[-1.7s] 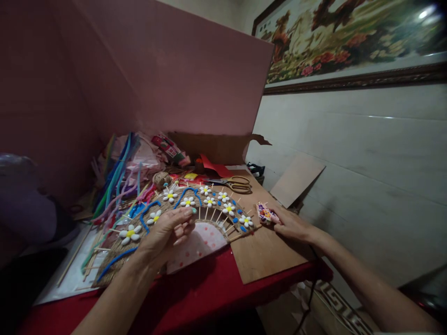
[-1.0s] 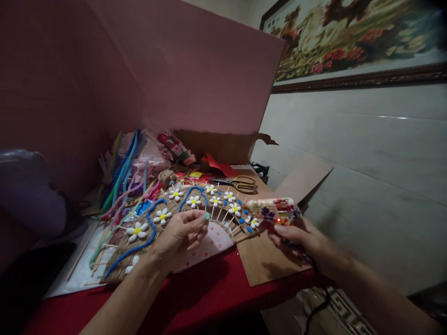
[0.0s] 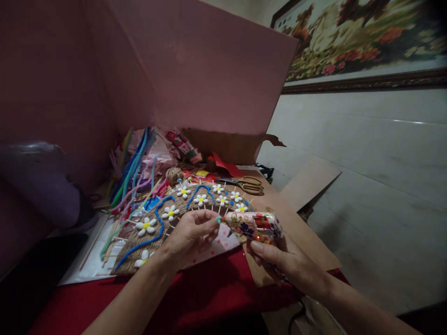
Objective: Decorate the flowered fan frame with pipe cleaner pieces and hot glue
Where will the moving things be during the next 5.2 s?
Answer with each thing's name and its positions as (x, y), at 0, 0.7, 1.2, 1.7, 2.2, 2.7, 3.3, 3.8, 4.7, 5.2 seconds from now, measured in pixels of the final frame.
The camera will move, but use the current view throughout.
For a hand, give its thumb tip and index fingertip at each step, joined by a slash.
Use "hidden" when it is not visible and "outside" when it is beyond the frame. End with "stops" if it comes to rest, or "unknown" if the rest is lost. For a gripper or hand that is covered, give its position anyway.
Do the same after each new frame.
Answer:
floral patterned hot glue gun: (258, 226) (258, 227) (259, 227) (259, 227) (257, 229) (261, 226) (279, 218) stops
small mint-green pipe cleaner coil: (219, 220) (219, 219) (219, 220) (219, 220) (219, 219) (219, 221) (221, 221) (218, 219) (176, 201) (110, 225)
left hand: (222, 220)/(220, 224) (222, 221)/(220, 225) (222, 220)/(220, 224) (222, 220)/(220, 224) (222, 220)/(219, 223) (223, 221)/(221, 225) (223, 222)/(219, 225) (221, 220)/(218, 223) (179, 205)/(173, 203) (115, 226)/(112, 226)
right hand: (250, 242)/(252, 254) (249, 244)/(254, 255) (249, 244)/(251, 250) (250, 244)/(261, 261) (251, 246)/(259, 267) (252, 241)/(251, 252) (284, 223)/(278, 216) (284, 224)/(276, 212) (238, 238)/(229, 232) (175, 275)/(178, 256)

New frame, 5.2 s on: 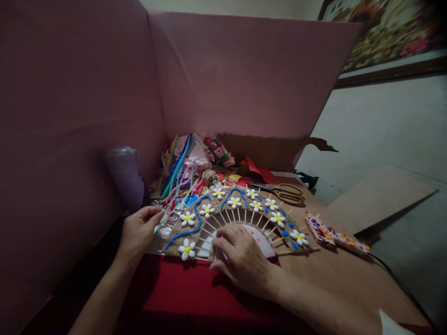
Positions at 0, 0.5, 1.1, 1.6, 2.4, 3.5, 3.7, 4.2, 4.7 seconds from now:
left hand: (167, 212)/(164, 212) (173, 208)/(171, 210) stops

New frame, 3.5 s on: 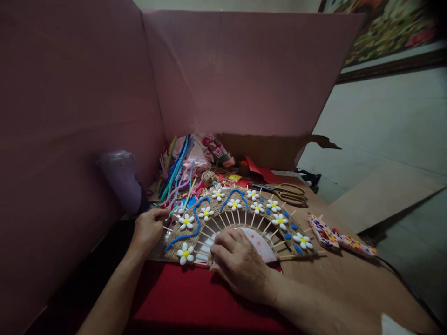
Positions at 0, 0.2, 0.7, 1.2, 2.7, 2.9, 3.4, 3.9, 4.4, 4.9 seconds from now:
pale yellow-green pipe cleaner: (191, 191) (191, 191) (191, 191) (191, 191) hidden hidden (185, 170) (179, 150) (173, 158) (178, 155)
left hand: (167, 215)/(171, 211) (168, 216)/(172, 212) (163, 222)/(173, 213) (161, 224)/(173, 213) (195, 188)/(193, 186) (194, 189)/(192, 188) (186, 175)/(183, 178) (185, 163)/(186, 162) (181, 162)/(178, 160) (182, 161)/(178, 162)
right hand: (213, 265)/(212, 256) (213, 265)/(212, 256) (212, 265)/(212, 255) (213, 265)/(212, 256) (229, 254)/(223, 257) (229, 254)/(223, 256) (227, 254)/(224, 257) (231, 244)/(226, 243) stops

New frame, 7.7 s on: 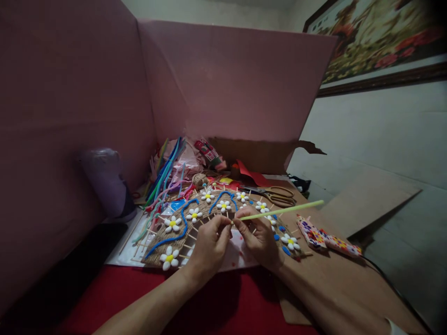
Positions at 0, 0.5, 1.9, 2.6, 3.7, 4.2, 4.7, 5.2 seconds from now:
pale yellow-green pipe cleaner: (277, 212) (286, 239) (279, 209) (288, 214) (280, 209) (279, 209) (277, 217) (281, 215)
left hand: (231, 225)/(235, 228) (228, 224)/(232, 225) (237, 225)/(237, 227) (241, 223)/(235, 229) (240, 221)/(238, 227) (239, 221)/(235, 228) (227, 227)/(232, 234) (235, 222)/(236, 226)

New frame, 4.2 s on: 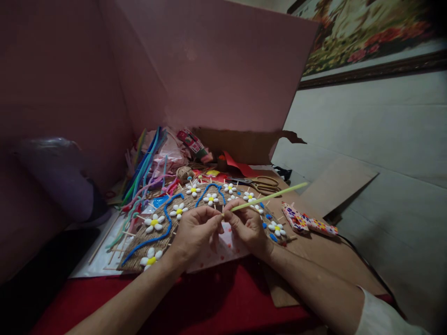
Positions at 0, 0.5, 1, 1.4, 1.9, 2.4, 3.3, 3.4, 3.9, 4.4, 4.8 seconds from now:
pale yellow-green pipe cleaner: (266, 198) (264, 207) (268, 204) (269, 203) (265, 200) (266, 200) (267, 200) (267, 200) (271, 206) (262, 210) (262, 209)
left hand: (225, 215)/(222, 222) (214, 222)/(219, 228) (221, 216)/(223, 219) (226, 216)/(220, 226) (225, 217)/(225, 219) (225, 217)/(225, 224) (224, 216)/(222, 223) (224, 217)/(222, 223) (223, 217)/(222, 224) (214, 211)/(215, 217) (216, 209)/(219, 218)

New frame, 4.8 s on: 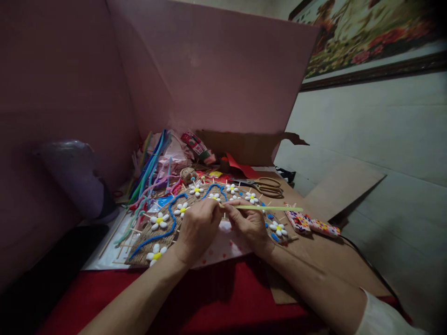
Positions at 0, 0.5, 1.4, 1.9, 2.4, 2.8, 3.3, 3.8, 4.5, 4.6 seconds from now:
pale yellow-green pipe cleaner: (263, 207) (266, 202) (263, 200) (264, 200) (261, 197) (266, 206) (260, 196) (258, 194) (264, 235) (265, 233)
left hand: (218, 208)/(221, 216) (229, 208)/(224, 213) (224, 211)/(223, 213) (222, 208)/(223, 214) (220, 209)/(222, 213) (220, 209)/(223, 213) stops
right hand: (227, 206)/(223, 209) (229, 204)/(228, 206) (228, 208)/(226, 209) (228, 206)/(227, 208) (228, 204)/(228, 206) (229, 206)/(229, 210) (228, 207)/(229, 209) (228, 207)/(230, 209) (224, 216)/(219, 215) (225, 214)/(221, 213)

